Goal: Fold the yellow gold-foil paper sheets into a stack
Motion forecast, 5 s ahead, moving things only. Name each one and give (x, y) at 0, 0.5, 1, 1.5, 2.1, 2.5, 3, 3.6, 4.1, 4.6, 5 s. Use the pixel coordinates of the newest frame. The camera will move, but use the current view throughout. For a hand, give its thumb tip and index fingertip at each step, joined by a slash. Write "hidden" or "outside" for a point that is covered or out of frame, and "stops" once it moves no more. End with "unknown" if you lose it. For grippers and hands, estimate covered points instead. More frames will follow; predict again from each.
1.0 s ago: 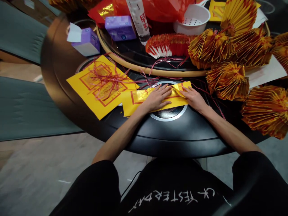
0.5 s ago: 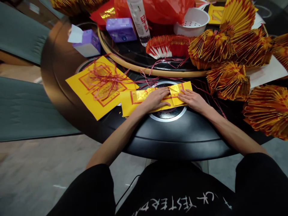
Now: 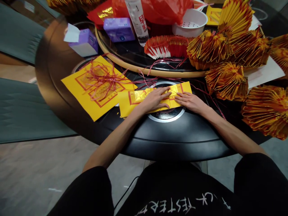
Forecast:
left hand: (170, 108)/(172, 94) (170, 106)/(170, 90) (171, 103)/(171, 92) (170, 102)/(170, 91) (171, 102)/(169, 88) (171, 104)/(172, 91) (172, 105)/(173, 91) stops
right hand: (180, 103)/(172, 101) (181, 101)/(173, 97) (185, 91)/(181, 92) (184, 96)/(176, 91) (180, 104)/(171, 100) (179, 105)/(170, 103) (179, 105)/(170, 103) (179, 105)/(170, 103) (181, 105)/(172, 103) (183, 107)/(173, 103) (187, 109)/(179, 104)

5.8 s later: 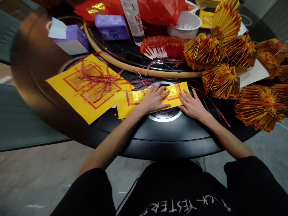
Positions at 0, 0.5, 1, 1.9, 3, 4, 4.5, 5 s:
left hand: (170, 105)/(170, 91) (170, 105)/(170, 91) (170, 105)/(170, 91) (170, 106)/(169, 91) (170, 105)/(169, 91) (173, 104)/(174, 92) (168, 97)/(172, 90) (162, 89)/(168, 92)
right hand: (178, 106)/(176, 95) (171, 102)/(170, 94) (191, 109)/(188, 101) (175, 95)/(182, 97) (177, 96)/(183, 100) (174, 93)/(185, 97) (177, 82)/(177, 97) (176, 83)/(173, 97)

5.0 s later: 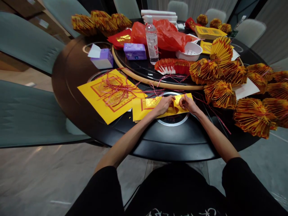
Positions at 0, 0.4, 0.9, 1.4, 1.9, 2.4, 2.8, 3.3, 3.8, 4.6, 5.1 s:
left hand: (173, 98)/(176, 101) (170, 95)/(172, 102) (166, 99)/(160, 101) (152, 107)/(152, 100) (152, 109)/(146, 106) (154, 108)/(151, 103) (155, 108)/(151, 104) (155, 102)/(153, 104) (155, 102)/(154, 103) (169, 106)/(171, 98) (169, 106)/(171, 98)
right hand: (185, 93)/(181, 105) (176, 100)/(176, 104) (175, 107)/(168, 100) (173, 108)/(166, 101) (166, 109)/(164, 100) (159, 118)/(157, 109) (153, 121)/(149, 113) (146, 124)/(144, 114) (139, 128)/(139, 116) (139, 131)/(137, 119) (149, 134)/(143, 131)

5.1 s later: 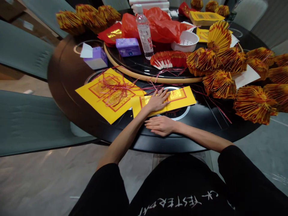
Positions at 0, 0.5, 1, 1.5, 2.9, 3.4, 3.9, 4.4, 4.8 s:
left hand: (169, 101)/(170, 93) (171, 102)/(171, 93) (169, 102)/(171, 94) (175, 104)/(175, 94) (174, 107)/(176, 97) stops
right hand: (152, 130)/(146, 128) (183, 91)/(185, 86) (184, 93)/(182, 89) (184, 105)/(173, 103) (182, 108)/(174, 104) (182, 114)/(175, 104) (186, 113)/(179, 103) (189, 110)/(187, 105) (188, 111)/(190, 103)

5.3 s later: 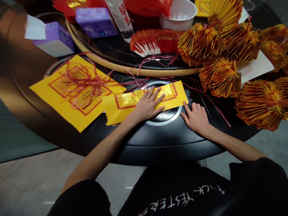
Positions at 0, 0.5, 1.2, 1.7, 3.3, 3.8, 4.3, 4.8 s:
left hand: (164, 107)/(165, 95) (164, 107)/(166, 95) (165, 107)/(164, 95) (164, 107)/(164, 94) (176, 121)/(175, 106) (160, 104)/(157, 93) (160, 105)/(159, 93) (159, 104)/(155, 92)
right hand: (180, 113)/(183, 101) (183, 111)/(187, 100) (173, 110)/(172, 99) (184, 105)/(185, 101) unknown

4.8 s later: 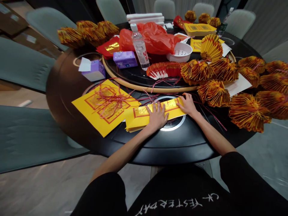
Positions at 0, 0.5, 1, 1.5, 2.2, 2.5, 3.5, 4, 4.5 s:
right hand: (178, 103)/(179, 97) (178, 110)/(170, 105) (176, 116)/(168, 111) (173, 121)/(169, 111) (172, 125)/(168, 112) (172, 125)/(168, 112) (187, 124)/(187, 112) (186, 111)/(188, 112) (181, 111)/(185, 111)

